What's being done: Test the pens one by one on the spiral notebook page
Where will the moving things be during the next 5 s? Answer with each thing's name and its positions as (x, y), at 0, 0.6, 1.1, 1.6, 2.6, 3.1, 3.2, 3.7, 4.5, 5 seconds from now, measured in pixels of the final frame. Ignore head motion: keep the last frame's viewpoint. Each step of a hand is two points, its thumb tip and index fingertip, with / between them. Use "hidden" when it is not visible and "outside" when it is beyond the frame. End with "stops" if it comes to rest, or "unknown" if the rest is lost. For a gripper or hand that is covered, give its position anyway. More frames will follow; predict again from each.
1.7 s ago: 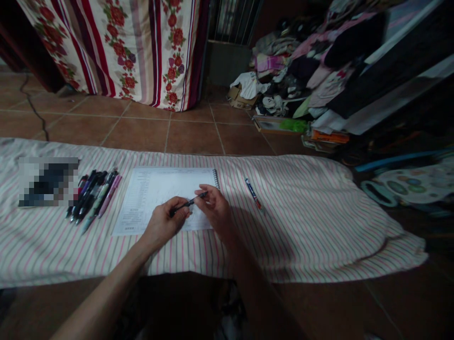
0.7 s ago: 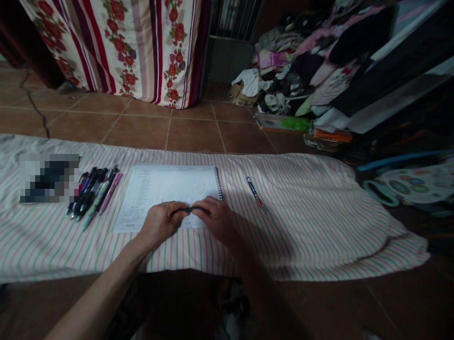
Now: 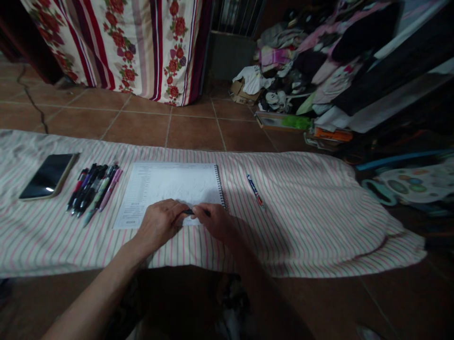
black pen: (190, 212) (196, 213) (192, 202) (189, 202) (192, 202) (193, 201) (193, 201) (189, 199) (190, 202) (195, 204)
left hand: (189, 214)/(189, 211) (194, 217)/(199, 209) (197, 206)/(195, 201) (192, 207)/(186, 203) (196, 206)/(190, 203) (197, 206)/(190, 203) (196, 206)/(189, 204) (192, 203)/(191, 198) (194, 207)/(194, 205) (200, 207)/(200, 209)
right hand: (193, 207)/(192, 219) (198, 199)/(201, 217) (198, 200)/(194, 192) (192, 197)/(198, 204) (194, 195)/(195, 200) (198, 195)/(193, 193) (196, 195)/(193, 197) (200, 191)/(196, 194) (208, 189)/(204, 188) (209, 191)/(203, 189)

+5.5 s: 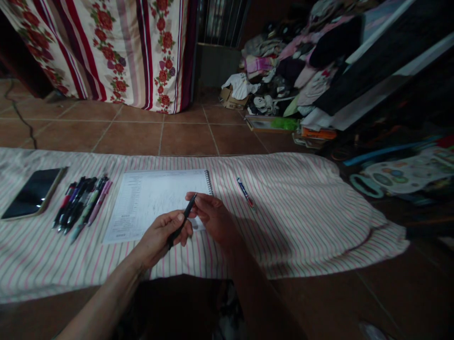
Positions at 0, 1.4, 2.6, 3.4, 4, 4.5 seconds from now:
black pen: (182, 220) (178, 209) (179, 209) (182, 212) stops
left hand: (186, 214)/(195, 219) (181, 213)/(183, 205) (185, 211)/(188, 212) (186, 215)/(190, 218) (188, 215)/(189, 227) (186, 216)/(188, 213)

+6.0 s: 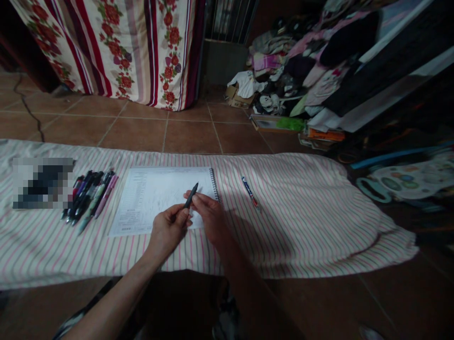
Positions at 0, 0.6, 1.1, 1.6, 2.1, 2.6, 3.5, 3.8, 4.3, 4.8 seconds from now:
black pen: (187, 206) (187, 208) (179, 209) (191, 202) (213, 195) (217, 193) (226, 196) (225, 194) (217, 193) (205, 188)
left hand: (191, 210)/(192, 207) (193, 212)/(194, 215) (183, 204)/(186, 213) (184, 204)/(195, 213) (194, 222)/(203, 218) (193, 224)/(198, 217) (191, 224)/(196, 219) stops
right hand: (194, 196)/(186, 194) (194, 195)/(188, 197) (190, 207)/(178, 196) (200, 199)/(191, 186) (211, 191)/(208, 182) (204, 191)/(203, 193) (214, 190)/(210, 188) (211, 188)/(209, 189) (208, 186)/(202, 191) (197, 184)/(193, 182)

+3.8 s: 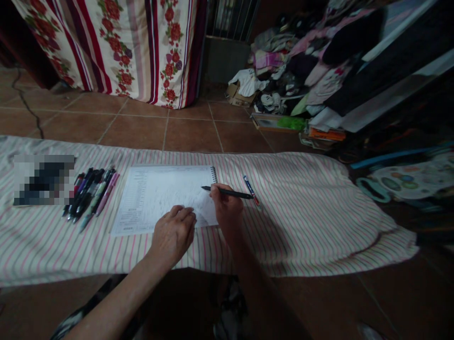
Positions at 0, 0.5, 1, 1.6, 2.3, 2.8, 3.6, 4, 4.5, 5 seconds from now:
black pen: (228, 193) (219, 191) (207, 187) (197, 183) (174, 204) (171, 206) (188, 194) (198, 191) (192, 200) (185, 206)
left hand: (194, 222)/(197, 218) (194, 222)/(197, 217) (192, 220)/(196, 216) (186, 214)/(190, 218) (181, 253)/(192, 234) (180, 251)/(191, 235) (180, 247)/(187, 237) (189, 229)/(191, 236) (183, 201)/(187, 211) (192, 201)/(190, 200)
right hand: (214, 187)/(211, 188) (211, 184)/(204, 189) (199, 182)/(195, 180) (185, 180)/(183, 184) (161, 206)/(160, 210) (160, 209)/(156, 213) (176, 192)/(174, 198) (187, 186)/(184, 190) (186, 198)/(180, 188) (199, 194)/(192, 185)

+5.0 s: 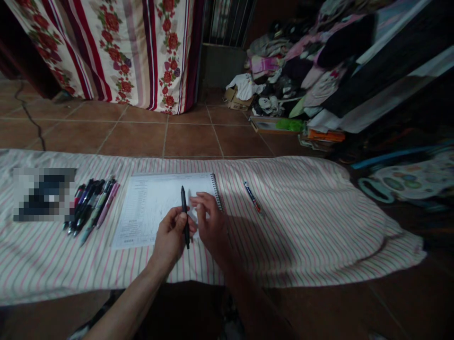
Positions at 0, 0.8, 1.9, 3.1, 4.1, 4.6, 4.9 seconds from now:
black pen: (185, 217) (198, 218) (189, 214) (261, 194) (259, 202) stops
left hand: (192, 213)/(190, 211) (203, 225)/(205, 221) (193, 215)/(197, 215) (197, 218)/(200, 216) (199, 223)/(201, 219) (172, 212)/(178, 206) (123, 201)/(123, 195)
right hand: (199, 204)/(191, 195) (210, 195)/(203, 195) (206, 198)/(205, 187) (262, 198)/(262, 196) (264, 206)/(262, 203) (233, 196)/(230, 191) (207, 200)/(203, 194)

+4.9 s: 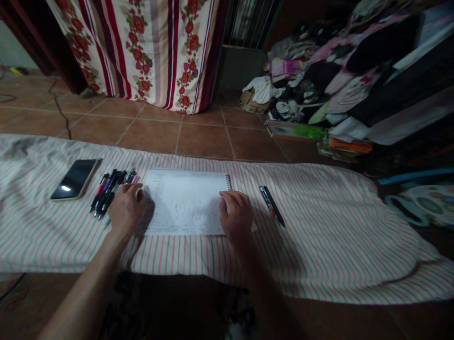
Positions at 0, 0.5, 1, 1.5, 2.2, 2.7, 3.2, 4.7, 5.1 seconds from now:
pink pen: (134, 182) (130, 192) (142, 184) (191, 197) (213, 205) stops
left hand: (143, 192)/(143, 187) (134, 193)/(130, 190) (145, 183)/(144, 181) (188, 201)/(185, 195) (207, 210)/(207, 205) (205, 210)/(206, 205) (204, 210)/(204, 206) stops
right hand: (223, 199)/(219, 194) (216, 198)/(211, 193) (218, 197)/(213, 190) (209, 197)/(206, 195) (219, 194)/(213, 192) (218, 196)/(212, 193) (215, 196)/(213, 200) stops

